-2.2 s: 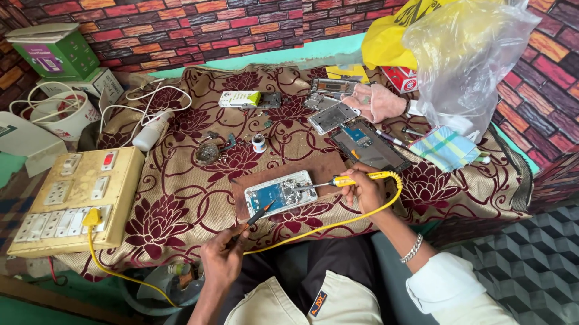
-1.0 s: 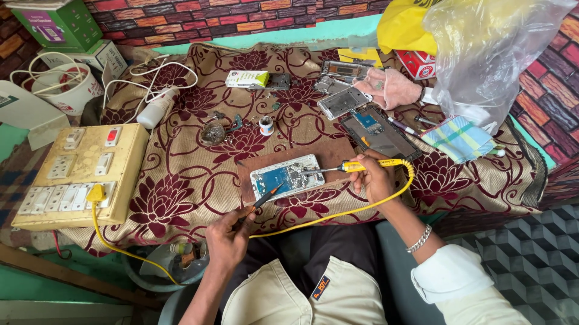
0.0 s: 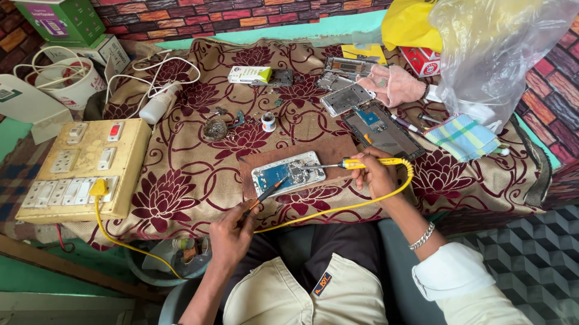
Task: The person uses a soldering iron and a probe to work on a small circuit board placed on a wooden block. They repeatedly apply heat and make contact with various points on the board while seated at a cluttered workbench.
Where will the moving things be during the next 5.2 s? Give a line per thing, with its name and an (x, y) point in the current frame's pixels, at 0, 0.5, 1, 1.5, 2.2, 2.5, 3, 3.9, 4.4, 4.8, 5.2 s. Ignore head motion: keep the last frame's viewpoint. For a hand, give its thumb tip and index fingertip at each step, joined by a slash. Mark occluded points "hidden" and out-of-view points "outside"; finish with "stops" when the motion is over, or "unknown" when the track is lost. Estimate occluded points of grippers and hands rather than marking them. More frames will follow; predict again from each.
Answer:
yellow soldering iron: (357, 163) (360, 164) (363, 165) (365, 167) (366, 168) stops
right hand: (363, 157)/(355, 161) (367, 157)/(359, 160) (369, 158)/(365, 161) (370, 159)/(367, 163) (372, 158)/(370, 164) (373, 159)/(370, 165) stops

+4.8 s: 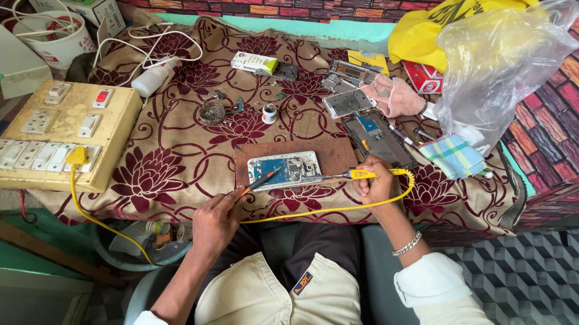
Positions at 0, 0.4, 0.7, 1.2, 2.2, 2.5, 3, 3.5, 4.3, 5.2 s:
yellow soldering iron: (363, 174) (362, 174) (361, 175) (360, 174) (352, 169) (350, 166) stops
opened white phone with blue circuit board: (284, 171) (284, 171) (284, 171) (282, 168) (274, 162) stops
right hand: (367, 166)/(367, 173) (367, 167)/(366, 173) (367, 167)/(366, 175) (364, 165)/(361, 173) (357, 159)/(350, 165) (355, 159)/(347, 163) (356, 157)/(347, 161) (354, 159)/(347, 164) (358, 158)/(350, 162) (355, 157)/(344, 161)

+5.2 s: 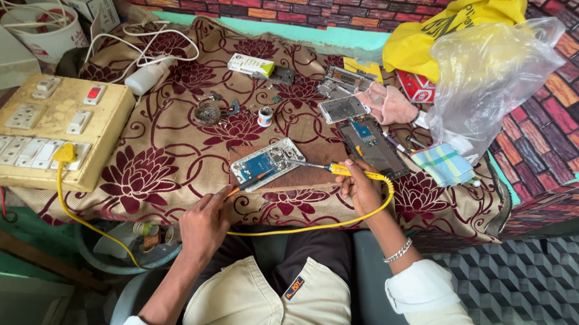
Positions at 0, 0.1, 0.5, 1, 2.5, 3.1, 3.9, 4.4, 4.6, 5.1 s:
black and orange probe: (243, 186) (242, 184) (239, 185) (237, 184) (226, 177) (191, 148) (232, 174) stops
left hand: (231, 200)/(229, 185) (230, 199)/(227, 185) (222, 199)/(223, 184) (218, 199)/(221, 183) (221, 190)/(211, 176) (183, 154)/(183, 145) (221, 183)/(222, 188) stops
right hand: (350, 161)/(340, 165) (351, 161)/(340, 164) (352, 161)/(341, 164) (351, 159)/(340, 164) (348, 165)/(342, 169) (343, 171)/(338, 170) (353, 161)/(337, 161) stops

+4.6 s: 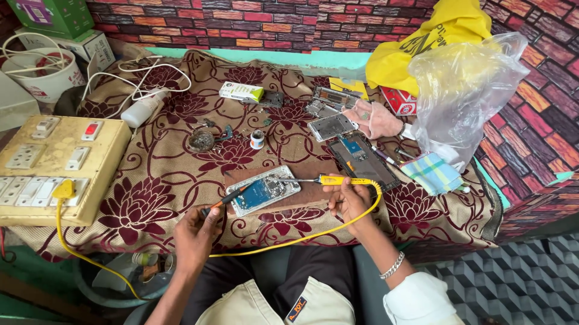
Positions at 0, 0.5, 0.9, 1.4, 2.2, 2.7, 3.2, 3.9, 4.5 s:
yellow soldering iron: (334, 181) (333, 181) (333, 182) (324, 189) (331, 208) (331, 220) stops
black and orange probe: (228, 198) (226, 199) (226, 199) (222, 199) (232, 199) (237, 213) (233, 214) stops
left hand: (218, 211)/(216, 212) (218, 211)/(216, 211) (220, 212)/(217, 212) (215, 211)/(212, 208) (227, 211)/(222, 205) (231, 226)/(223, 217) (228, 230)/(220, 220) (222, 227)/(213, 216) (223, 227)/(214, 215)
right hand: (347, 177)/(331, 177) (345, 177)/(330, 178) (342, 179)/(331, 179) (328, 189)/(323, 184) (335, 217)/(330, 201) (334, 227)/(329, 209) stops

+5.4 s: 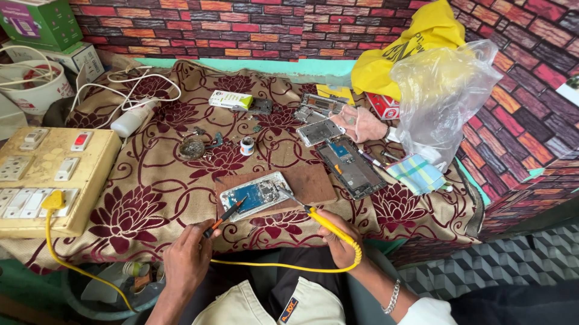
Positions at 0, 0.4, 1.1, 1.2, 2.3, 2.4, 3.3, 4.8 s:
yellow soldering iron: (323, 221) (318, 223) (318, 223) (318, 222) (333, 200) stops
black and orange probe: (225, 216) (224, 216) (224, 217) (225, 217) (198, 217) (196, 213) (228, 212) (233, 214)
left hand: (217, 234)/(211, 221) (217, 234)/(210, 222) (217, 236)/(211, 223) (218, 235)/(212, 222) (178, 208)/(194, 207) (177, 210)/(191, 203) (215, 214)/(224, 214) (222, 220)/(224, 213)
right hand: (322, 229)/(319, 210) (321, 228)/(315, 211) (322, 228)/(316, 212) (321, 228)/(316, 211) (341, 205)/(331, 192) (342, 207)/(332, 194) (335, 209)/(327, 198) (342, 205)/(329, 196)

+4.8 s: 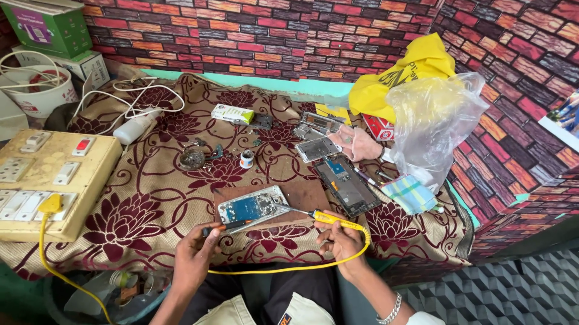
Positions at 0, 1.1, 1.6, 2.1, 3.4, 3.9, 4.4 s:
yellow soldering iron: (327, 218) (332, 217) (322, 195) (322, 200) stops
right hand: (337, 221)/(324, 212) (343, 219)/(329, 213) (334, 194)/(319, 193) (333, 199)/(319, 198) (335, 195)/(323, 201) (326, 198)/(318, 199) (330, 197)/(320, 198)

